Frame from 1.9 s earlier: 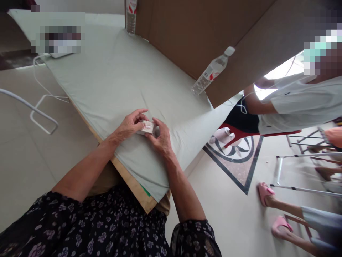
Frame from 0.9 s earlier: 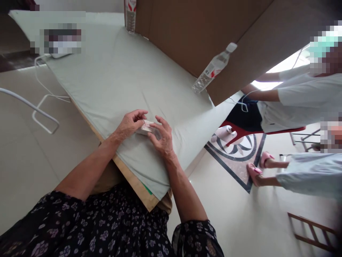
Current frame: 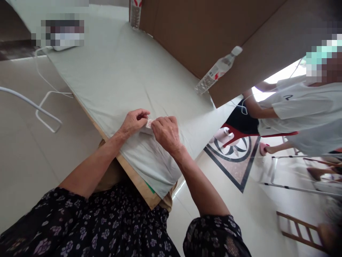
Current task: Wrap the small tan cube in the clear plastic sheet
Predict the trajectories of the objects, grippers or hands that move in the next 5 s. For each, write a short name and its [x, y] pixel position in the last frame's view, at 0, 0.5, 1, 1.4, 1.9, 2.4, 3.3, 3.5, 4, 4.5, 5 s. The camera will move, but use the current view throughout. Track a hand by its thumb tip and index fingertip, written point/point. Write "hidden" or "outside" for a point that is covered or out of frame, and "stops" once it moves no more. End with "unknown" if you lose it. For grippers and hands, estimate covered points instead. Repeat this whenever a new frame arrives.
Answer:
small tan cube with red print: [149, 126] [148, 126] [148, 126] [152, 127] [150, 124] [150, 129] [153, 128] [157, 127] stops
translucent plastic sheet: [148, 126] [149, 127] [149, 126] [154, 125] [157, 118] [155, 120] [159, 116] [159, 117] [157, 115] [157, 117] [158, 122]
left hand: [147, 120]/[150, 115] [147, 121]/[150, 116] [146, 120]/[150, 116] [152, 125]/[153, 112] [153, 129]/[154, 107] [151, 123]/[153, 112] [148, 122]/[145, 121] [139, 115]/[138, 116] [131, 112]/[133, 105] [149, 113]/[148, 114] [144, 135]/[146, 125]
right hand: [153, 123]/[152, 128] [156, 126]/[153, 129] [153, 122]/[152, 126] [158, 112]/[156, 115] [168, 92]/[165, 96] [174, 98]/[172, 102] [170, 116]/[167, 119] [173, 116]/[172, 116] [180, 119]/[180, 115] [163, 132]/[161, 124] [157, 132]/[157, 120]

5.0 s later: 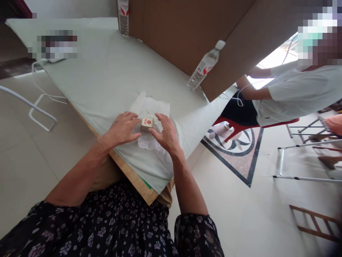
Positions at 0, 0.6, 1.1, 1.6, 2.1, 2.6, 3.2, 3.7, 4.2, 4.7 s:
small tan cube with red print: [148, 124] [185, 122] [185, 121] [185, 121] [185, 121] [185, 121] [185, 121] [184, 122] [147, 123] [146, 122]
translucent plastic sheet: [151, 121] [144, 122] stops
left hand: [138, 134]/[140, 124] [140, 141]/[140, 126] [141, 129]/[141, 117] [143, 134]/[139, 119] [143, 131]/[136, 117] [142, 130]/[136, 117] [139, 128]/[136, 113] [140, 138]/[137, 117] [137, 134]/[136, 115] [136, 134]/[136, 116]
right hand: [150, 129]/[150, 118] [181, 129]/[188, 119] [148, 125]/[148, 116] [159, 125]/[161, 119] [155, 127]/[156, 121] [155, 127]/[154, 121] [159, 125]/[157, 120] [179, 123]/[186, 117] [146, 129]/[144, 116] [146, 131]/[143, 116]

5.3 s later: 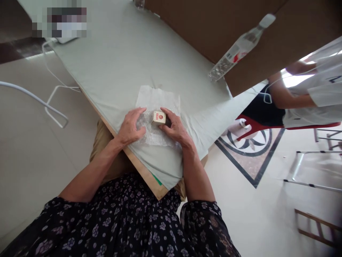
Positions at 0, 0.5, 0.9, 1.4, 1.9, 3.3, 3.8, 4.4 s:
translucent plastic sheet: [157, 115] [157, 115] [157, 115] [159, 110] [161, 105] [157, 110] [160, 108] [169, 113]
left hand: [142, 128]/[146, 110] [141, 139]/[145, 134] [143, 132]/[146, 131] [153, 131]/[154, 128] [157, 114]/[156, 114] [139, 117]/[133, 106] [143, 116]/[141, 116] [155, 120]/[160, 119]
right hand: [160, 126]/[158, 108] [161, 126]/[164, 106] [158, 147]/[159, 137] [165, 127]/[163, 129] [163, 113]/[164, 116] [152, 123]/[152, 121] [151, 123]/[151, 118] [172, 129]/[172, 115]

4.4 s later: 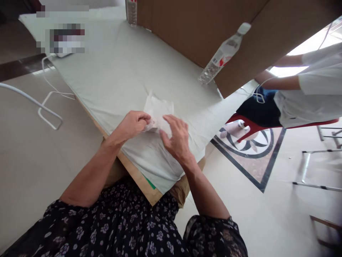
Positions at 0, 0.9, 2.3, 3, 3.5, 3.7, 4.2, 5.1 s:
translucent plastic sheet: [159, 116] [159, 112] [157, 112] [156, 115] [153, 131] [152, 129] [150, 126] [149, 124]
left hand: [146, 122]/[151, 122] [152, 125]/[153, 125] [153, 125]/[156, 118] [153, 126]/[153, 121] [150, 129]/[153, 119] [146, 135]/[153, 118] [148, 132]/[151, 122] [150, 122]/[150, 120]
right hand: [163, 130]/[162, 117] [159, 119]/[166, 105] [161, 116]/[158, 106] [152, 107]/[154, 109] [152, 136]/[149, 125] [153, 131]/[150, 124] [152, 120]/[152, 124] [149, 111]/[150, 113]

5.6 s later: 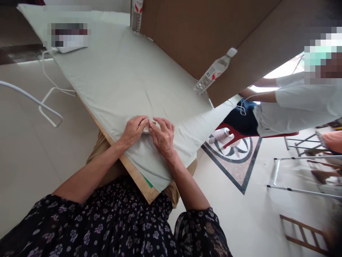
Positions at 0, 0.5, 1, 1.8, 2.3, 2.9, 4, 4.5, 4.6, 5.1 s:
small tan cube with red print: [147, 128] [147, 125] [148, 124] [147, 123] [144, 121] [147, 125] [149, 127] [153, 124] stops
translucent plastic sheet: [147, 128] [147, 124] [148, 124] [147, 123] [144, 121] [148, 121] [154, 119] [154, 115] [155, 114] [158, 115]
left hand: [147, 119]/[149, 120] [135, 114]/[138, 109] [143, 130]/[143, 109] [145, 126]/[142, 108] [144, 124]/[141, 108] [146, 128]/[144, 108] [148, 124]/[146, 115] [133, 116]/[132, 118] [132, 117]/[131, 116] [150, 118]/[152, 113]
right hand: [150, 128]/[145, 124] [158, 124]/[165, 111] [146, 132]/[153, 109] [147, 129]/[151, 115] [147, 121]/[144, 122] [154, 104]/[151, 107] [160, 114]/[160, 117] [170, 113]/[171, 114] [174, 114]/[175, 111] [160, 119]/[159, 115]

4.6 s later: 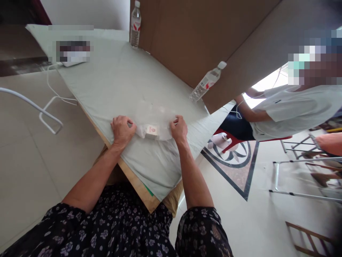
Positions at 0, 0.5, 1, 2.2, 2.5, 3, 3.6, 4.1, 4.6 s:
small tan cube with red print: [152, 131] [152, 131] [152, 131] [152, 131] [152, 131] [184, 129] [152, 129] stops
translucent plastic sheet: [153, 121] [157, 122] [155, 128] [152, 128] stops
left hand: [131, 124]/[131, 124] [149, 125]/[151, 121] [140, 136]/[139, 134] [143, 143]/[141, 127] [146, 141]/[146, 125] [145, 143]/[145, 122] [146, 143]/[145, 121] [140, 148]/[143, 129] [139, 141]/[143, 141]
right hand: [172, 121]/[173, 118] [158, 126]/[158, 122] [158, 143]/[155, 140] [151, 136]/[152, 127] [153, 139]/[154, 131] [181, 132]/[187, 125] [149, 135]/[151, 124] [150, 135]/[154, 121] [154, 141]/[157, 129]

